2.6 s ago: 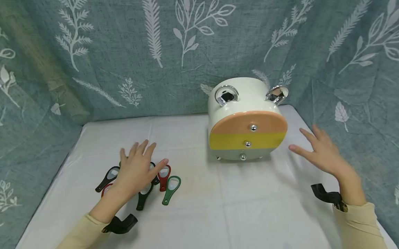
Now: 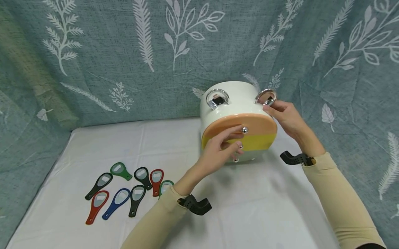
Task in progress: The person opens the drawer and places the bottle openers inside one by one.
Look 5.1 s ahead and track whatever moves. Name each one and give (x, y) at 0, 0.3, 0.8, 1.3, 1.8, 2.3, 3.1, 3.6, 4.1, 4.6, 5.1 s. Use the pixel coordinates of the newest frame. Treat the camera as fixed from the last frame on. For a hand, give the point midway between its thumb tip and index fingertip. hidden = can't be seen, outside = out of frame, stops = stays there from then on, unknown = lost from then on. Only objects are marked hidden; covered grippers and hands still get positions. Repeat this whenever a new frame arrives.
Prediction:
orange drawer: (241, 124) (241, 123) (241, 122) (241, 122) (244, 126) (245, 135) (245, 139) stops
left hand: (234, 134) (234, 132) (237, 129) (236, 130) (239, 134) (242, 146) (214, 175) (154, 186) (155, 189) (159, 193) (154, 193)
right hand: (254, 111) (253, 110) (254, 110) (253, 110) (254, 110) (254, 111) (262, 118) stops

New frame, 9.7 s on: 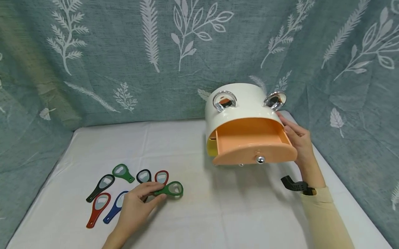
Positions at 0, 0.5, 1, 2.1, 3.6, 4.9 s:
green bottle opener: (169, 190) (169, 166) (199, 138) (241, 135) (245, 141) (245, 141)
left hand: (159, 189) (155, 166) (184, 140) (226, 135) (147, 163) (151, 181)

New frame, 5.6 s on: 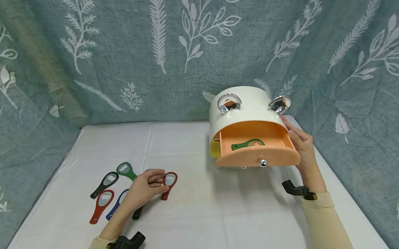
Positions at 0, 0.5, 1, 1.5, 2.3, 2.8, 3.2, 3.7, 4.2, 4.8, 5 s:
red bottle opener: (169, 184) (172, 186) (170, 189) (172, 194) (172, 197) (175, 196) (176, 195) (174, 193) (173, 190) stops
left hand: (161, 177) (164, 186) (160, 189) (160, 191) (161, 193) (163, 193) (165, 192) (164, 192) (164, 188) stops

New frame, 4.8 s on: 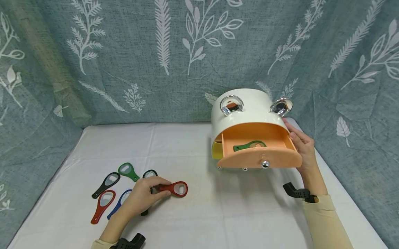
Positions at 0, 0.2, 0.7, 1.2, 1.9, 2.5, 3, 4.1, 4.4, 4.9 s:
red bottle opener: (174, 189) (174, 188) (174, 180) (186, 158) (236, 130) (260, 143) stops
left hand: (165, 188) (165, 187) (164, 179) (171, 158) (219, 130) (241, 130) (209, 140) (143, 173) (146, 171) (147, 172)

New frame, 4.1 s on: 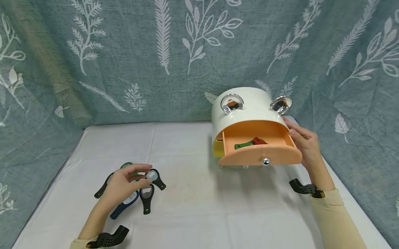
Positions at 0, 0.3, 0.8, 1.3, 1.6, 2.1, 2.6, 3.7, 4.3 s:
black bottle opener: (155, 178) (155, 178) (155, 178) (155, 178) (155, 179) (159, 180) (161, 181) (162, 183) (164, 184)
left hand: (145, 172) (147, 170) (148, 171) (150, 174) (150, 175) (153, 175) (154, 176) (155, 178) (156, 181)

